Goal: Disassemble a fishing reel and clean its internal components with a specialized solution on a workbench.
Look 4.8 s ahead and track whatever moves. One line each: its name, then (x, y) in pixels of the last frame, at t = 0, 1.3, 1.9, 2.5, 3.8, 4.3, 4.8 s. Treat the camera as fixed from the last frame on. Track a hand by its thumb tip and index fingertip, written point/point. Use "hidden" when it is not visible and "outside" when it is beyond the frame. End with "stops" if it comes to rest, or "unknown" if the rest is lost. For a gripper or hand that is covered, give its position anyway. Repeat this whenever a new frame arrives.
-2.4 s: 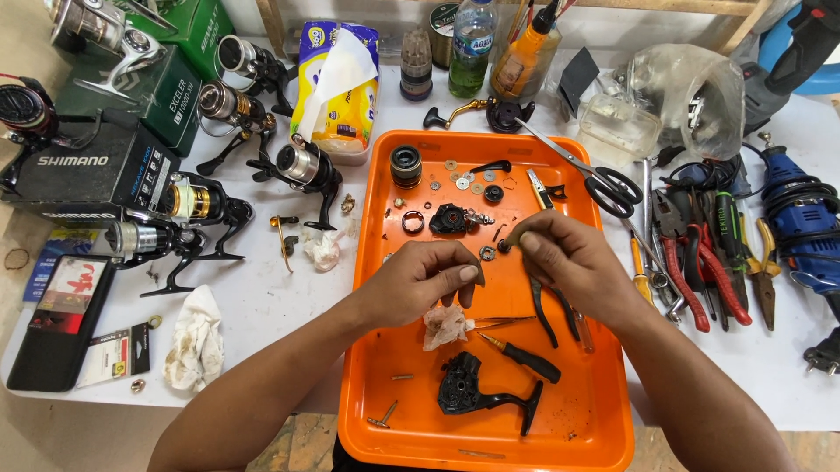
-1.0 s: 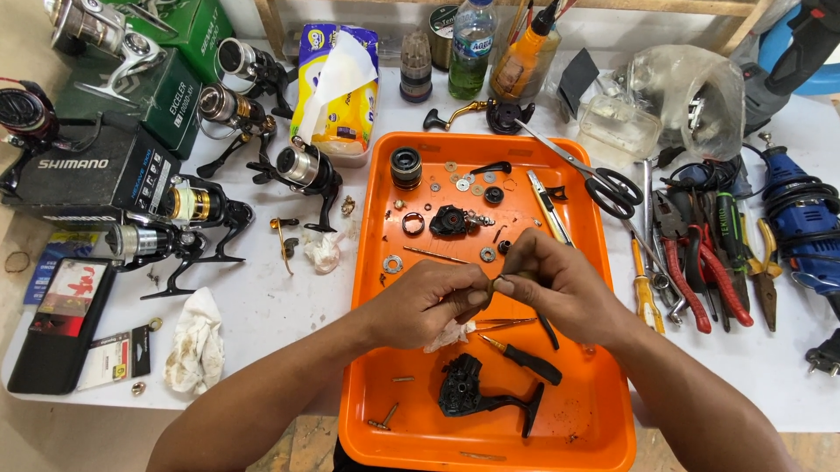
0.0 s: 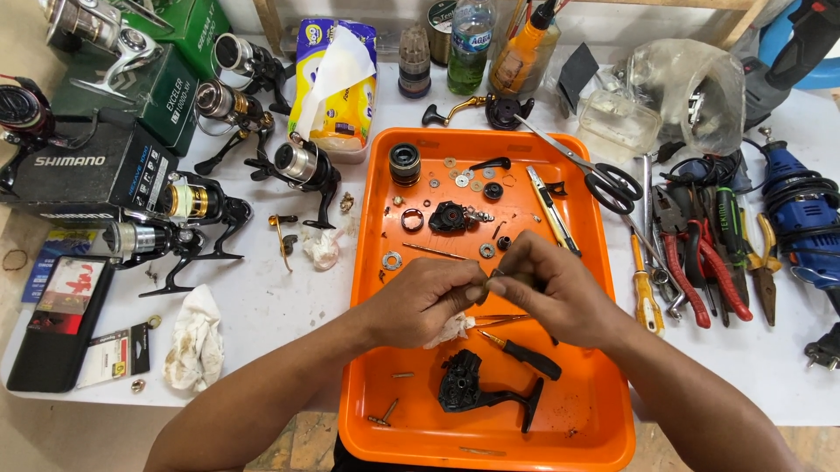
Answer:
thin bent metal wire: hidden hidden (492, 287) (485, 277) (484, 282) (479, 264) (493, 292)
small folded olive sandpaper: (496, 275) (493, 272) (496, 269) hidden hidden (511, 248) (489, 257)
left hand: (474, 281)/(489, 299) (481, 288)/(488, 311) (487, 291)/(492, 314) (471, 284)/(475, 297) (473, 278)/(475, 301) (463, 256)/(465, 276) (497, 299)/(482, 306)
right hand: (493, 288)/(496, 279) (499, 270)/(502, 262) (502, 266)/(502, 255) (503, 271)/(493, 270) (496, 280)/(497, 298) (520, 252)/(503, 271) (490, 260)/(499, 287)

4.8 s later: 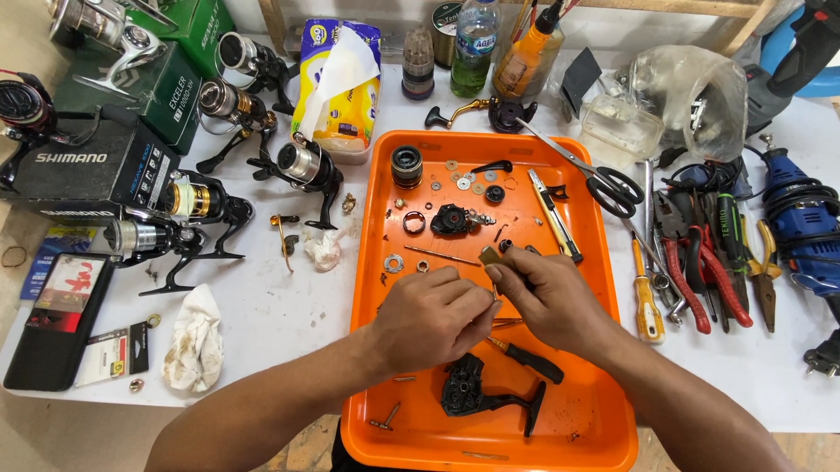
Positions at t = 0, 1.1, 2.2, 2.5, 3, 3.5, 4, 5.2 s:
thin bent metal wire: (495, 294) (484, 271) (482, 272) (487, 295) (499, 299) (486, 284) (503, 305) (496, 285)
small folded olive sandpaper: (491, 258) (493, 262) (490, 265) (494, 265) (501, 266) (502, 272) (503, 278) hidden
left hand: (498, 301)/(484, 308) (484, 279)/(482, 291) (475, 276)/(471, 287) (480, 281)/(491, 298) (497, 310)/(502, 311) (477, 266)/(484, 284) (504, 320)/(507, 326) (484, 273)/(498, 275)
right hand: (491, 262)/(500, 289) (504, 266)/(494, 288) (497, 269)/(492, 291) (502, 292)/(477, 300) (506, 268)/(494, 287) (498, 297)/(493, 308) (506, 280)/(501, 300) (510, 287)/(491, 297)

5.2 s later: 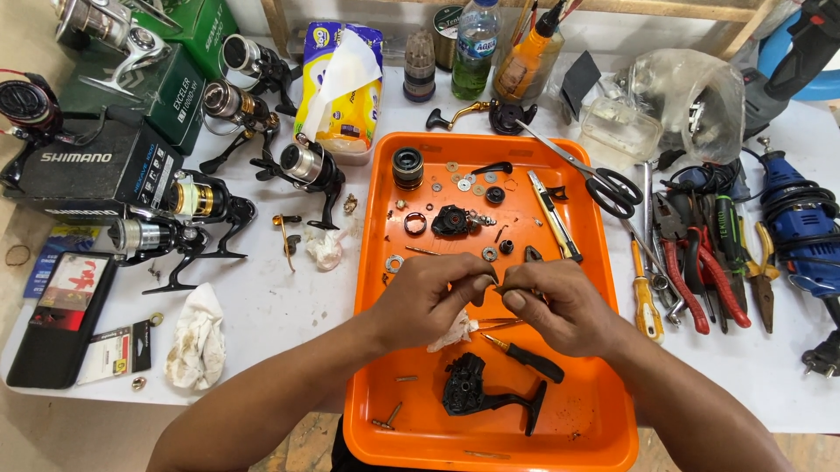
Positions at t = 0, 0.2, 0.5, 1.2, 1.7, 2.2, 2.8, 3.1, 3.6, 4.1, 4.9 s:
small folded olive sandpaper: hidden hidden hidden hidden hidden (503, 279) (497, 288) (514, 274) (516, 275) (518, 273) (488, 289)
left hand: (484, 276)/(498, 277) (492, 289)/(508, 282) (499, 302)/(511, 291) (484, 272)/(497, 285) (503, 311)/(513, 311) (491, 290)/(502, 287) (485, 290)/(496, 297) (485, 283)/(490, 294) (485, 277)/(490, 293) (485, 278)/(490, 294) (488, 288)/(499, 298)
right hand: (511, 289)/(492, 299) (501, 291)/(495, 310) (496, 295)/(500, 306) (495, 303)/(509, 317) (494, 307)/(506, 319) (511, 281)/(500, 301) (500, 286)/(505, 309) (517, 275)/(521, 294) (521, 278)/(531, 295) (523, 275)/(536, 297) (492, 287)/(510, 294)

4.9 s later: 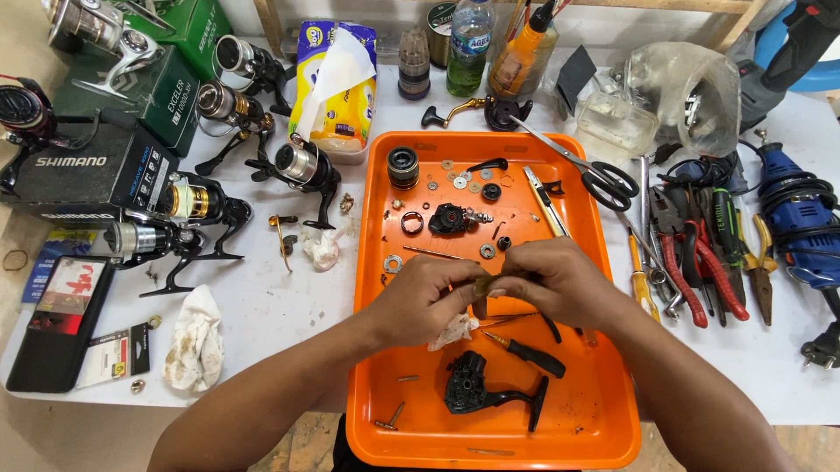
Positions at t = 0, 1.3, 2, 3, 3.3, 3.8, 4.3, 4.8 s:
small folded olive sandpaper: (484, 283) (500, 256) (486, 275) (506, 250) (496, 272) (489, 280) (530, 235) (490, 282)
right hand: (489, 281)/(506, 288) (503, 262)/(499, 276) (486, 279)/(504, 294) (514, 257)/(512, 273) (502, 273)/(490, 268) (490, 276)/(491, 271) (536, 239)/(526, 258) (501, 277)/(496, 304)

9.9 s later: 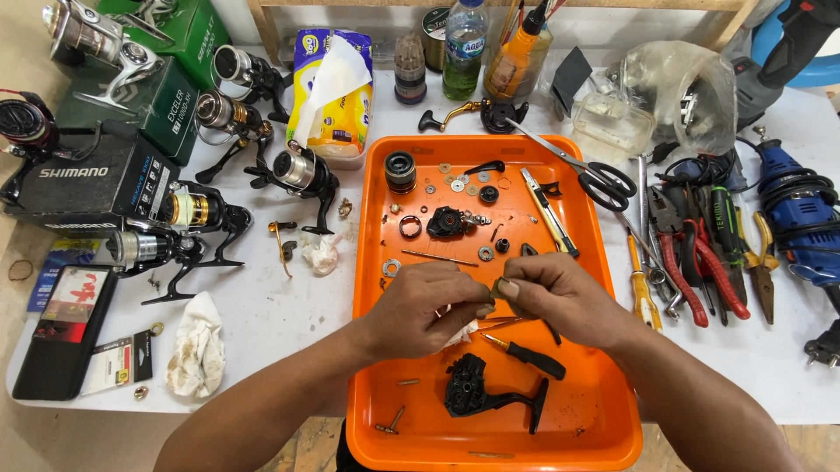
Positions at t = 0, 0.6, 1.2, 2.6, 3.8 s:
thin bent metal wire: hidden hidden (498, 294) (485, 310) (467, 269)
small folded olive sandpaper: (497, 290) (497, 297) (513, 282) (500, 323) (486, 293)
left hand: (491, 306)/(499, 305) (490, 307)/(500, 307) (475, 289)/(487, 298) (474, 297)/(487, 309) (454, 283)/(452, 282)
right hand: (504, 285)/(498, 312) (502, 289)/(508, 318) (522, 278)/(503, 302) (493, 311)/(510, 345) (501, 275)/(531, 287)

